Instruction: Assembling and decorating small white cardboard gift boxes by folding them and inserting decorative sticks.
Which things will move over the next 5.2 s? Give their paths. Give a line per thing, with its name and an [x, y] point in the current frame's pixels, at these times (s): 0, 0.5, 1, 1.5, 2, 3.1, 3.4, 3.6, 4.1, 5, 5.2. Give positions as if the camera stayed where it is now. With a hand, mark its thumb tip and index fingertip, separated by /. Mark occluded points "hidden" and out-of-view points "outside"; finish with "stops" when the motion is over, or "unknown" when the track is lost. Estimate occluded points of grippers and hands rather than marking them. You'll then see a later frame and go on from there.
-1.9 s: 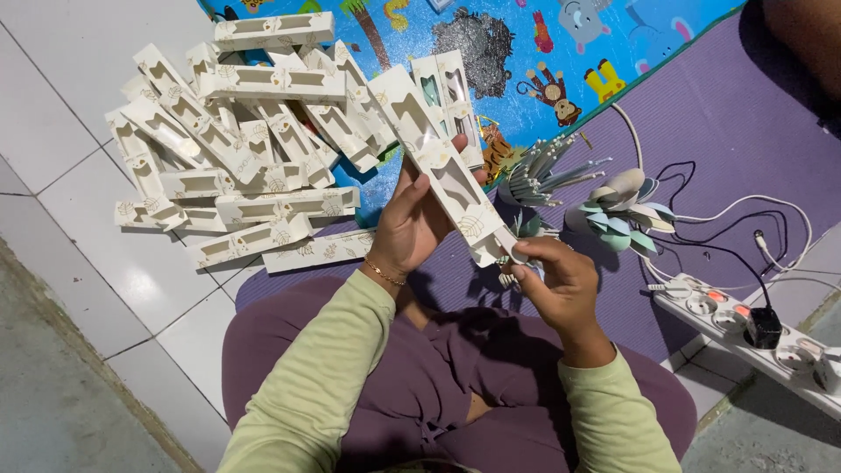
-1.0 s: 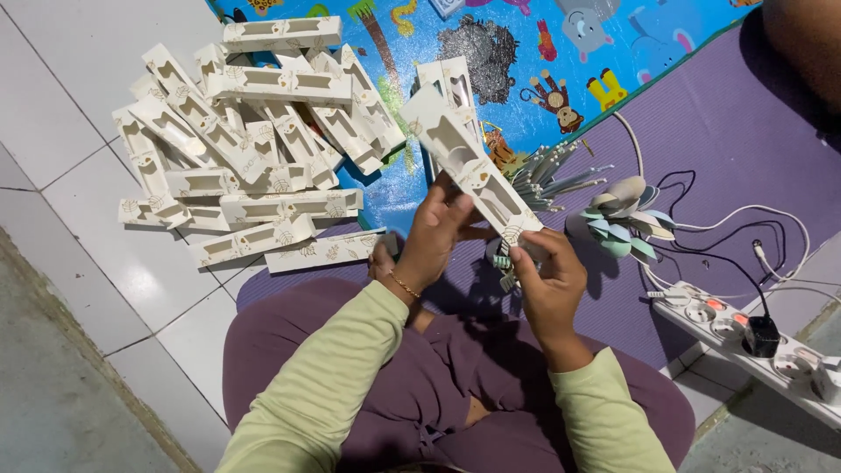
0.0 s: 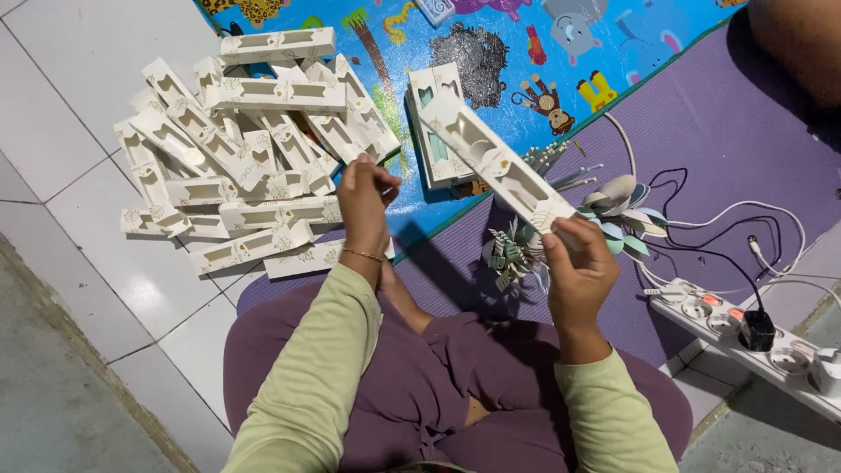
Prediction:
white cardboard gift box with windows: [498, 163] [471, 175] [461, 182] [462, 181] [470, 180] [459, 189] [455, 193] [454, 194] [455, 193] [415, 187] [428, 196]
left hand: [363, 159]/[381, 176] [431, 178]/[410, 139] [412, 164]/[419, 161] [382, 154]/[419, 171] [408, 167]/[389, 136] [424, 180]/[373, 123] [416, 183]/[370, 131] [413, 185]/[374, 134] [405, 177]/[373, 130] [366, 166]/[409, 141] [384, 171]/[418, 145]
right hand: [543, 235]/[556, 224] [521, 242]/[534, 227] [510, 246]/[522, 234] [515, 245]/[526, 232] [521, 245]/[533, 230] [508, 250]/[518, 241] [503, 253]/[508, 245] [501, 253]/[505, 247] [503, 254]/[509, 243] [489, 274]/[490, 254] [493, 264]/[497, 256]

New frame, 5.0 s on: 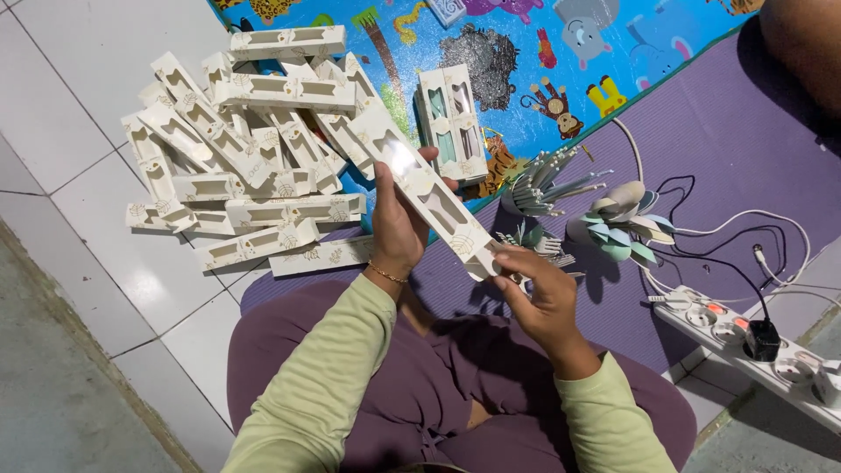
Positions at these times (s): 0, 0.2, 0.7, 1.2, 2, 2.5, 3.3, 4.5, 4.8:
white cardboard gift box with windows: [423, 189] [436, 198] [445, 201] [476, 186] [475, 186] [448, 180] [418, 149] [389, 117] [484, 236]
left hand: [375, 168]/[418, 144] [393, 172]/[427, 147] [406, 178]/[454, 163] [452, 205]/[489, 192] [458, 205]/[479, 183] [428, 197]/[452, 175] [395, 189]/[408, 188] [380, 189]/[357, 160] [415, 241]/[437, 216]
right hand: [495, 277]/[497, 257] [500, 268]/[504, 260] [488, 268]/[498, 255] [494, 256]/[501, 247] [492, 254]/[495, 231] [610, 200]/[625, 183] [568, 204]/[583, 186] [556, 208]/[563, 188] [490, 252]/[516, 201]

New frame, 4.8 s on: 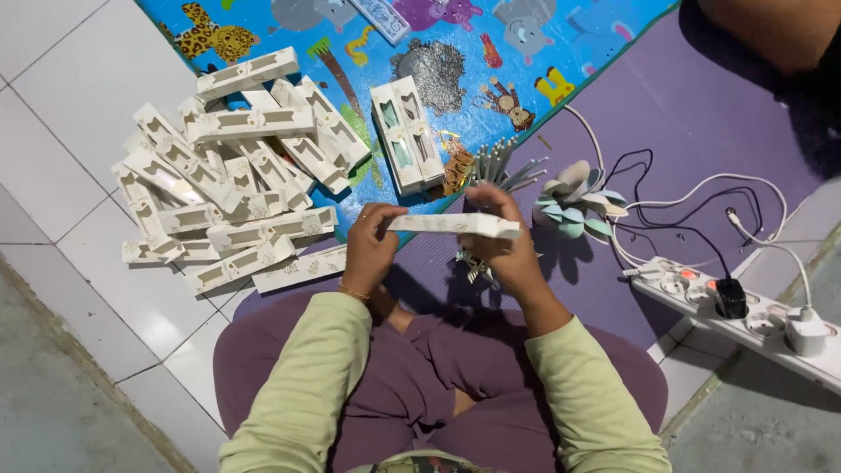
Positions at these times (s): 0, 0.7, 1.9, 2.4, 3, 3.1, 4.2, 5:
white cardboard gift box with windows: [453, 226] [412, 207] [445, 233] [459, 243] [419, 211] [410, 206] [301, 178] [325, 175]
pale pink plastic fork: hidden hidden [540, 232] [501, 211] [453, 217] [458, 208] [434, 226] [416, 225]
left hand: [390, 238]/[408, 212] [375, 184]/[432, 186] [445, 232]/[467, 214] [460, 239]/[479, 233] [409, 192]/[450, 193] [400, 197]/[429, 179] [321, 183]/[282, 158] [346, 182]/[302, 151]
right hand: [457, 240]/[477, 188] [518, 230]/[510, 207] [591, 197]/[592, 199] [506, 205]/[507, 210] [461, 241]/[465, 225] [471, 233]/[476, 219] [479, 241]/[480, 233] [458, 260]/[456, 247]

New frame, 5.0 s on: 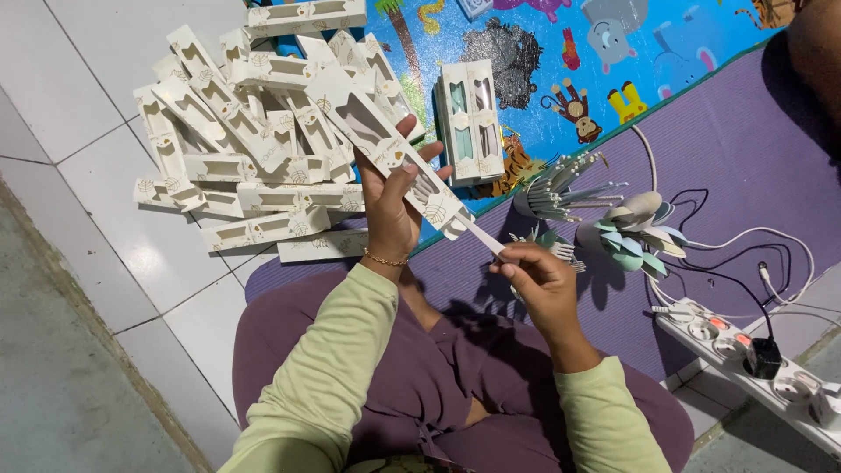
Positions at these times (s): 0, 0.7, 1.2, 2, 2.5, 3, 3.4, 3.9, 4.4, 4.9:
white cardboard gift box with windows: [389, 151] [423, 159] [420, 163] [443, 177] [457, 183] [477, 199] [490, 206] [474, 210] [489, 203] [484, 183]
pale pink plastic fork: [467, 223] [466, 231] [465, 234] [453, 197] [462, 194] [478, 206] [490, 210] [474, 215] [489, 208] [484, 188]
left hand: [413, 164]/[369, 119] [396, 169]/[416, 141] [395, 172]/[411, 146] [417, 181]/[432, 149] [435, 192]/[447, 159] [453, 203]/[465, 169] [466, 209]/[482, 177] [443, 181]/[460, 169] [477, 200]/[480, 168] [485, 212]/[482, 175]
right hand: [504, 268]/[505, 254] [490, 285]/[487, 264] [491, 294]/[489, 277] [491, 285]/[490, 271] [496, 266]/[517, 252] [499, 262]/[522, 242] [501, 261]/[507, 246] [494, 266]/[496, 252] [508, 257]/[513, 243] [519, 256]/[518, 235]

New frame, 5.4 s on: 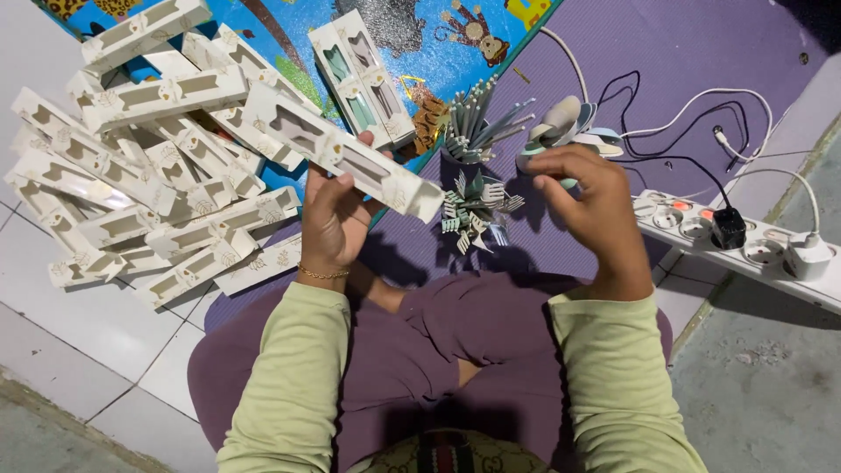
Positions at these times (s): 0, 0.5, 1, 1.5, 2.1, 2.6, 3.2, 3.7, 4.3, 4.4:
white cardboard gift box with windows: [340, 152] [327, 151] [339, 156] [386, 168] [422, 195] [414, 188] [388, 171] stops
pale pink plastic fork: [343, 154] [330, 152] [342, 157] [389, 172] [423, 199] [416, 192] [391, 175] stops
cream chopstick: hidden hidden hidden [530, 140] [519, 171] [556, 149] [503, 147] hidden hidden hidden
left hand: [344, 177]/[331, 137] [335, 172]/[315, 128] [352, 177]/[330, 137] [384, 191]/[381, 145] [412, 223]/[412, 164] [407, 214]/[401, 159] [389, 195]/[377, 148] stops
right hand: [491, 208]/[482, 194] [523, 199]/[520, 187] [515, 147]/[521, 129] [552, 128]/[552, 127] [614, 123]/[604, 124] [663, 119]/[655, 122] [510, 140]/[514, 136] [503, 144]/[510, 146] [513, 119]/[514, 94] [515, 123]/[518, 94]

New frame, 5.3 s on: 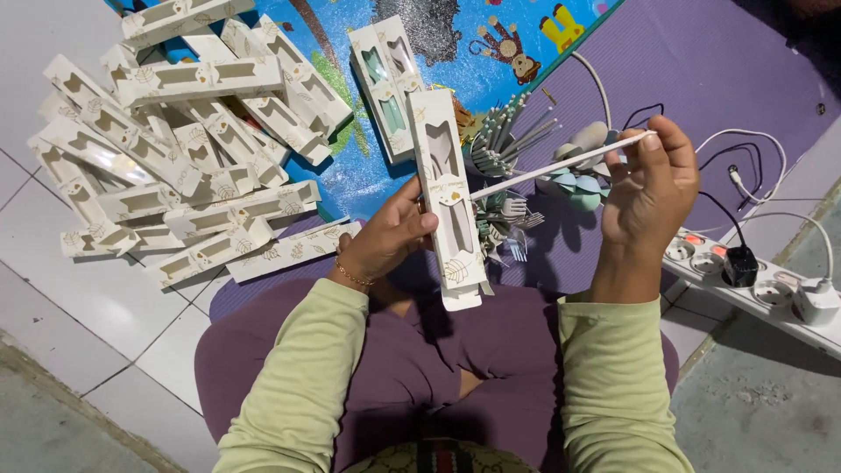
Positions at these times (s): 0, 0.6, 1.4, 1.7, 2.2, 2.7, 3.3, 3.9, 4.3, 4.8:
white cardboard gift box with windows: [448, 197] [453, 203] [406, 174] [394, 164] [387, 157] [382, 152] [393, 166] [394, 164] stops
pale pink plastic fork: [449, 201] [454, 207] [409, 178] [397, 168] [390, 161] [385, 154] [396, 168] [398, 166] stops
pale pink chopstick: [560, 166] [567, 172] [620, 164] [577, 198] [534, 265] [469, 211] [439, 189] [415, 177] [410, 172] [407, 170]
left hand: [433, 220]/[445, 173] [436, 234]/[453, 180] [402, 189]/[411, 156] [404, 180]/[391, 146] [396, 170]/[381, 136] [391, 171]/[376, 131] [386, 174]/[387, 145] [398, 183]/[393, 147] stops
right hand: [652, 137]/[660, 122] [656, 138]/[664, 121] [690, 144]/[700, 120] [589, 181]/[583, 174] [538, 288]/[531, 277] [488, 235]/[485, 222] [496, 216]/[502, 201] [464, 219]/[468, 215] [456, 220]/[462, 213] [461, 215]/[464, 209]

